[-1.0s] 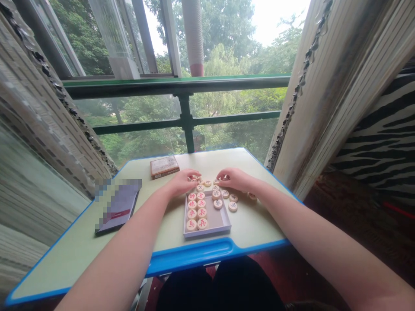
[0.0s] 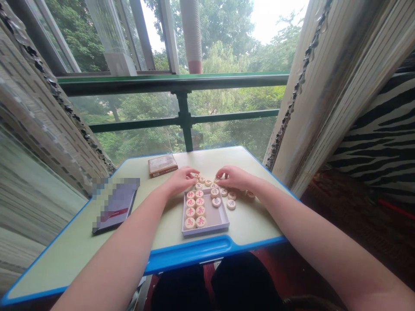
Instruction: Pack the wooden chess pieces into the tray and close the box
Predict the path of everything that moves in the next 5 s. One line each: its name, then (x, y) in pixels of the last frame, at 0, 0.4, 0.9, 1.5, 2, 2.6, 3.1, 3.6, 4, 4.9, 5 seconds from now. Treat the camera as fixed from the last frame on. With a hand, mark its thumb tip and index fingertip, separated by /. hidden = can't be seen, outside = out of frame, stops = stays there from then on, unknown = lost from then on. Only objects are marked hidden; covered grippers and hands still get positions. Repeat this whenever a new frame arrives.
round wooden chess piece: (217, 181) (217, 181) (218, 180) (221, 177) (214, 198) stops
left hand: (198, 180)/(200, 174) (198, 181)/(200, 175) (199, 179)/(200, 175) (202, 180)/(200, 174) (202, 178)/(200, 176) (202, 178)/(201, 176) (200, 171)/(199, 173) (205, 179)/(204, 179) (205, 183)/(204, 183) (204, 189)/(203, 186) (204, 188)/(203, 186)
right hand: (218, 182)/(217, 179) (218, 184)/(219, 180) (222, 181)/(219, 179) (219, 182)/(218, 179) (219, 204)/(215, 196) (220, 204)/(213, 196) (219, 204)/(215, 198) (218, 204)/(213, 199) (220, 203)/(214, 197) (221, 181)/(220, 181) (221, 181)/(221, 181)

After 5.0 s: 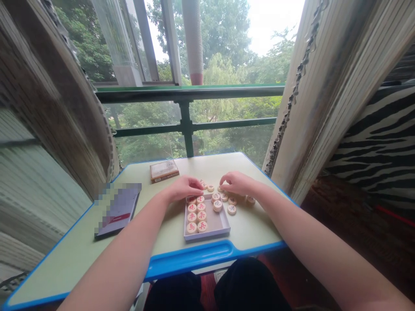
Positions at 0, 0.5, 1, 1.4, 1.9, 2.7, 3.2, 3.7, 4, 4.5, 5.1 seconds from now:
round wooden chess piece: (222, 187) (223, 186) (219, 212) stops
left hand: (205, 194)/(204, 191) (205, 194)/(204, 192) (203, 192)/(203, 190) (199, 189)/(202, 187) (200, 189)/(203, 187) (200, 188)/(202, 189) (200, 189)/(202, 190) (201, 190)/(203, 190) (201, 189)/(203, 189) (196, 172)/(202, 173) (177, 160)/(204, 169)
right hand: (222, 187)/(221, 187) (222, 188)/(221, 186) (224, 221)/(218, 214) (220, 225)/(217, 217) (221, 223)/(218, 219) (221, 220)/(218, 217) (222, 220)/(219, 215) (220, 219)/(215, 216) (216, 206)/(211, 204) (223, 176)/(222, 178) (222, 174)/(225, 176)

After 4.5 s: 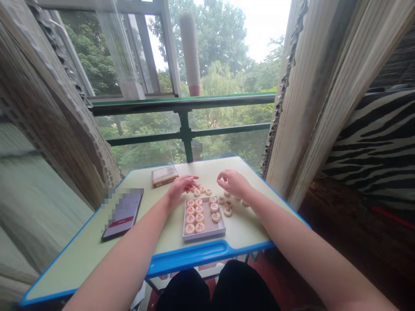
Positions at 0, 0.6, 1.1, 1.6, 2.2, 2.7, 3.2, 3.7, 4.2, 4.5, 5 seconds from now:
left hand: (193, 177)/(199, 178) (176, 166)/(201, 174) (163, 164)/(197, 169) (166, 164)/(196, 171) (173, 165)/(198, 176) (175, 166)/(198, 177) (175, 166)/(196, 174) (180, 168)/(197, 178) stops
right hand: (218, 180)/(218, 182) (218, 178)/(221, 180) (219, 176)/(222, 180) (225, 184)/(223, 184) (229, 193)/(228, 191) (229, 202)/(225, 199) (239, 202)/(234, 194) (231, 212)/(229, 206) (232, 213)/(224, 208) (230, 213)/(226, 205) (230, 207)/(226, 203)

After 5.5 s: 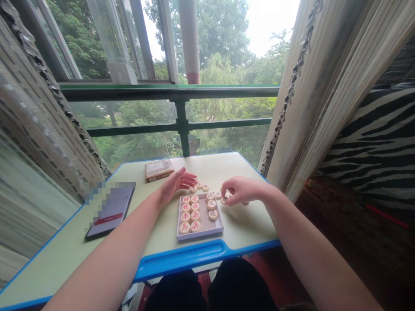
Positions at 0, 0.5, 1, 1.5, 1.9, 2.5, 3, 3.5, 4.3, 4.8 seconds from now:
round wooden chess piece: (224, 200) (213, 209) stops
round wooden chess piece: (245, 199) (245, 199) (245, 199) (245, 199) (245, 199) (245, 199) (245, 199) (245, 199) (243, 200) (237, 194)
left hand: (185, 166)/(196, 178) (190, 168)/(198, 179) (188, 167)/(197, 177) (187, 167)/(197, 177) (189, 166)/(194, 175) (190, 188)/(197, 180) (191, 188)/(195, 180) (195, 189)/(196, 182) (199, 183)/(199, 181) (198, 183)/(200, 184)
right hand: (228, 203)/(223, 199) (218, 214)/(212, 208) (218, 216)/(212, 209) (218, 215)/(215, 209) (222, 185)/(219, 186) (217, 185)/(210, 186) (216, 185)/(208, 187) (218, 183)/(211, 186) (242, 205)/(225, 187) (241, 201)/(231, 191)

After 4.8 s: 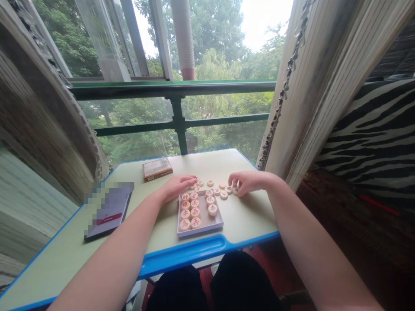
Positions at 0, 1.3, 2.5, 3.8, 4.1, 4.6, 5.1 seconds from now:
round wooden chess piece: (236, 190) (234, 191) (235, 187) (227, 179) (227, 177) (225, 179) (221, 179)
right hand: (241, 197)/(230, 187) (218, 186)/(219, 183) (236, 190)/(232, 185) (226, 179)/(223, 178) (226, 180)/(222, 177) (230, 182)/(223, 178) (222, 181)/(221, 178)

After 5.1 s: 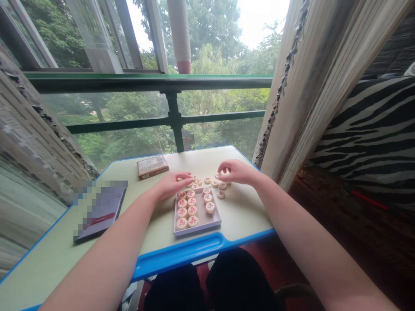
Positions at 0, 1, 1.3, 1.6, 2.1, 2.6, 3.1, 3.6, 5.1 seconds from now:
round wooden chess piece: (219, 176) (212, 216) stops
left hand: (195, 179)/(195, 181) (195, 179)/(194, 180) (195, 180)/(194, 180) (195, 180)/(194, 181) (187, 183)/(194, 179) (193, 184)/(195, 180) (192, 183)/(194, 178) (193, 183)/(193, 179) (193, 175)/(193, 174)
right hand: (220, 178)/(219, 175) (219, 218)/(212, 211) (218, 212)/(210, 212) (215, 206)/(207, 208) (215, 178)/(209, 179) (199, 187)/(195, 186) (203, 178)/(200, 182) (211, 173)/(208, 173) (213, 175)/(217, 173)

